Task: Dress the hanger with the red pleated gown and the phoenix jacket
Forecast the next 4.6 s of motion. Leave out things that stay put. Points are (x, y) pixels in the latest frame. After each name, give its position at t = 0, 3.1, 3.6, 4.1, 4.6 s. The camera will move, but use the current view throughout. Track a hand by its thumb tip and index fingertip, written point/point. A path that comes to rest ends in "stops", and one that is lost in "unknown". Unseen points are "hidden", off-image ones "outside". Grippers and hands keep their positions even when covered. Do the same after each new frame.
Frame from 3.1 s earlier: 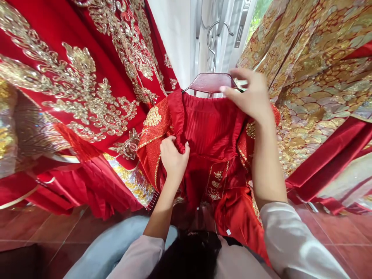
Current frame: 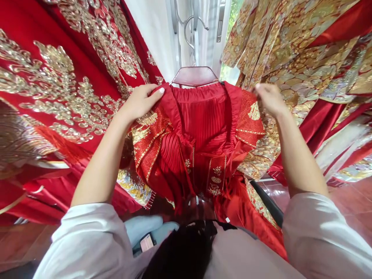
left hand: (167, 90)/(164, 101) (159, 107)/(152, 98) (183, 143)/(178, 142) (172, 162)/(171, 165) (190, 165)/(184, 167)

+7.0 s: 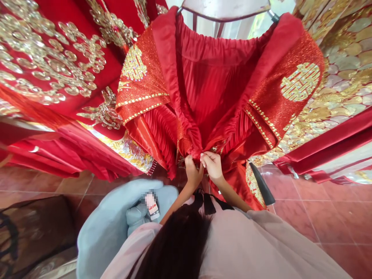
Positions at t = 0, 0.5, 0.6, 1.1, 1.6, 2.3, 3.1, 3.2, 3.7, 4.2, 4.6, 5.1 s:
red pleated gown with gold trim: (209, 116) (210, 116) (209, 116) (206, 118) (205, 115) (206, 117) (203, 119) stops
left hand: (200, 161)/(196, 156) (202, 155)/(203, 161) (201, 156)/(203, 160) (200, 156)/(203, 161) (199, 152)/(202, 156) (198, 146)/(200, 147) (192, 146)/(195, 144) (190, 143)/(195, 140) (194, 149)/(198, 153) (190, 147)/(193, 145) (199, 144)/(196, 145) (201, 143)/(198, 145)
right hand: (201, 154)/(203, 164) (202, 153)/(204, 161) (201, 150)/(202, 157) (202, 132)/(198, 136) (202, 122)/(199, 127) (199, 123)/(198, 134) (196, 150)/(196, 155) (193, 155)/(192, 157) (197, 138)/(198, 149) (195, 149)/(194, 149) (198, 151)/(196, 155) (197, 152)/(198, 157)

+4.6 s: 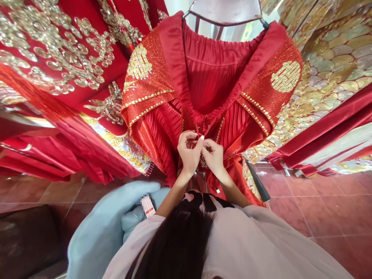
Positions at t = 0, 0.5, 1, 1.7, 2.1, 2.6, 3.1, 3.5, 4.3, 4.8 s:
left hand: (201, 138)/(198, 138) (203, 136)/(199, 139) (196, 141)/(195, 144) (174, 143)/(173, 139) (203, 137)/(206, 141) (150, 112)/(149, 122) (203, 114)/(196, 111) (199, 104)/(196, 109) (178, 79)/(179, 78) (217, 86)/(213, 87)
right hand: (200, 145)/(198, 149) (199, 145)/(200, 150) (198, 146)/(199, 150) (200, 146)/(202, 153) (198, 146)/(198, 151) (242, 115)/(244, 103) (212, 110)/(214, 106) (214, 95)/(217, 109) (219, 111)/(225, 118) (213, 83)/(207, 77)

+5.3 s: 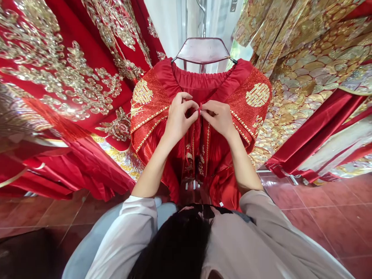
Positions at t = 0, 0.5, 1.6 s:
left hand: (197, 113)/(196, 112) (191, 108)/(190, 106) (183, 108)/(180, 108)
right hand: (200, 112)/(199, 117) (214, 104)/(215, 106) (227, 105)/(232, 107)

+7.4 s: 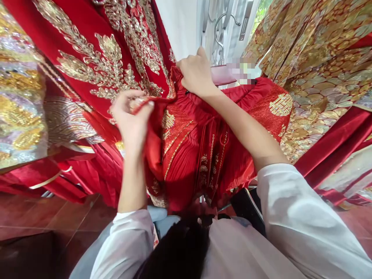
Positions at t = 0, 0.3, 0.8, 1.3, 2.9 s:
maroon hanger with metal hook: (222, 74) (228, 71) (215, 79) (219, 76) (228, 73)
red and gold phoenix jacket: (156, 136) (172, 127) (178, 140) (182, 132) (188, 139)
left hand: (155, 104)/(149, 96) (195, 135)/(188, 120) (186, 84)/(180, 93) (198, 74)/(196, 78) (221, 81)/(230, 60)
right hand: (181, 72)/(177, 72) (189, 72)/(186, 71) (194, 63)/(184, 59) (242, 62)/(240, 74) (234, 78)/(236, 71)

